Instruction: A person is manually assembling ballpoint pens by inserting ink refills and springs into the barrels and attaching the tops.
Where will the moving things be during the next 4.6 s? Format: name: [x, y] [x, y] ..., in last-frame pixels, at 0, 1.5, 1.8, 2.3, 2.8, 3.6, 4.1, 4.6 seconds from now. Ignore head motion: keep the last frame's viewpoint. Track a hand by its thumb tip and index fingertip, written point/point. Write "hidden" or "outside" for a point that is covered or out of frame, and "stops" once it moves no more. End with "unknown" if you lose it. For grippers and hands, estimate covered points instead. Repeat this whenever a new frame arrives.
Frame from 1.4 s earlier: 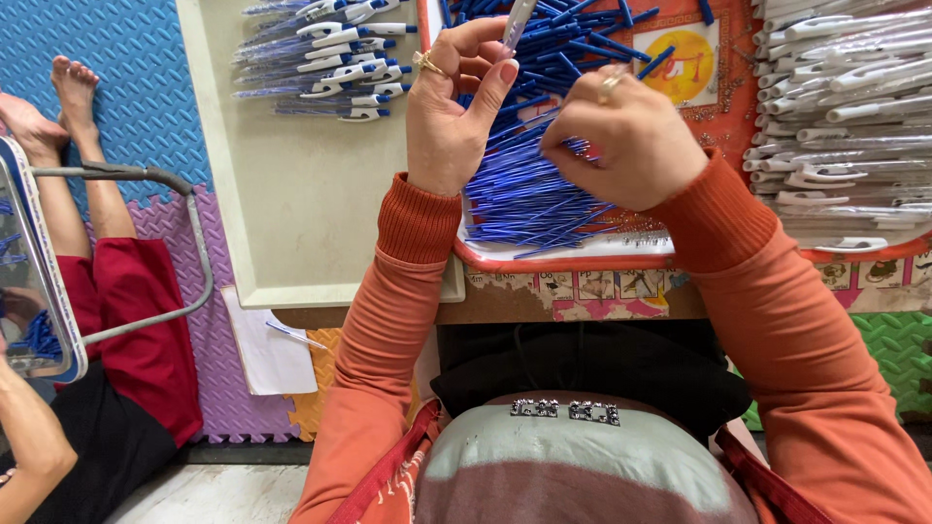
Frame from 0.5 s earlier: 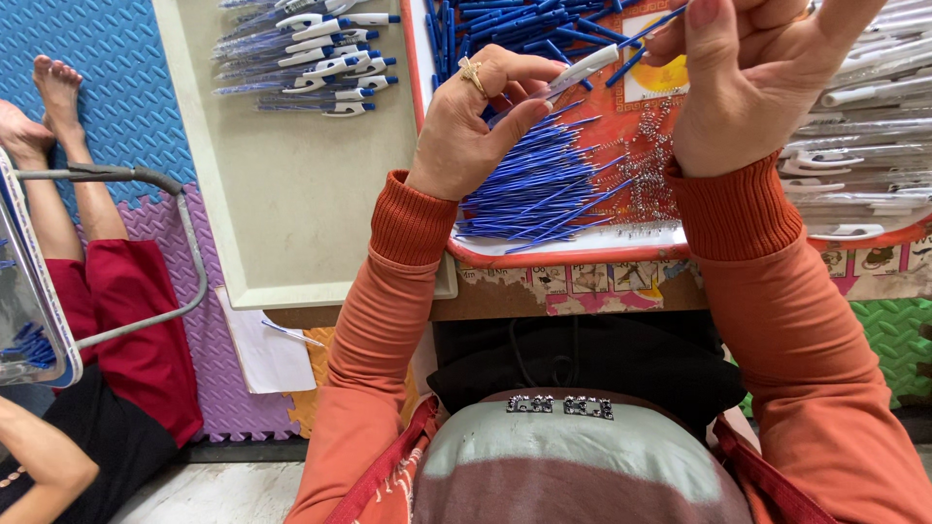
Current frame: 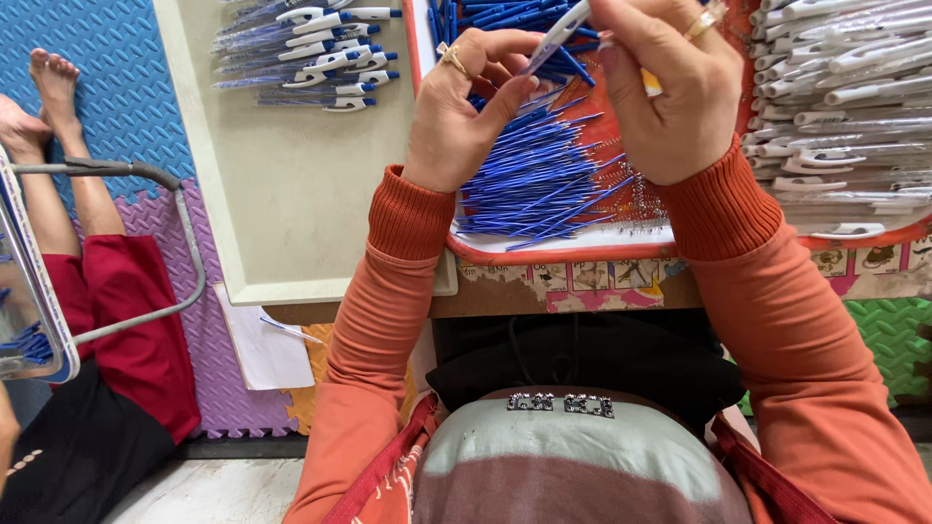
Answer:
clear pen barrel with white clip: [550, 44] [568, 66] [565, 67] [569, 69] [572, 75] [549, 70] [274, 32] hidden
left hand: [534, 81]/[539, 44] [546, 98]/[553, 61] [544, 96]/[552, 63] [546, 99]/[557, 65] [550, 108]/[558, 74] [528, 84]/[538, 71] [281, 38]/[273, 16] [330, 12]/outside
right hand: [613, 34]/[595, 1] outside/[660, 11] [638, 1]/[642, 16] [614, 21]/[620, 41] [612, 39]/[614, 35] [682, 2]/[713, 12] unknown

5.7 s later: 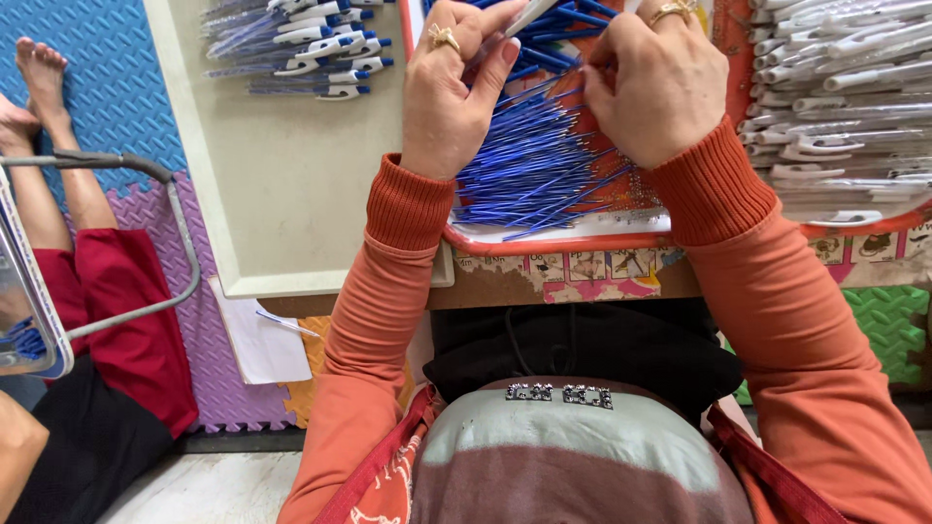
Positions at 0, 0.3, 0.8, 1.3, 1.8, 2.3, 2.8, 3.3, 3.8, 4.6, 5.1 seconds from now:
clear pen barrel with white clip: [524, 17] [536, 30] [555, 49] [555, 43] [559, 45] [562, 46] [565, 48] [566, 43] [521, 5] [554, 31] [561, 43]
thin blue ink refill: hidden hidden hidden hidden hidden [535, 43] [630, 19] outside hidden hidden hidden
left hand: [510, 44]/[512, 1] [516, 50]/[527, 11] [536, 67]/[547, 27] [533, 71]/[546, 26] [487, 44]/[499, 5] [461, 31]/[474, 12] [542, 75]/[563, 41] [541, 72]/[560, 35] [508, 46]/[519, 4] [532, 63]/[547, 24] [543, 72]/[558, 34]
right hand: [586, 68]/[610, 62] [614, 28]/[623, 33] [618, 33]/[604, 32] [630, 21]/[613, 22] [555, 84]/[566, 76] [581, 80]/[576, 61] outside [630, 6]/outside [657, 1]/outside [629, 9]/outside [645, 0]/[641, 8]

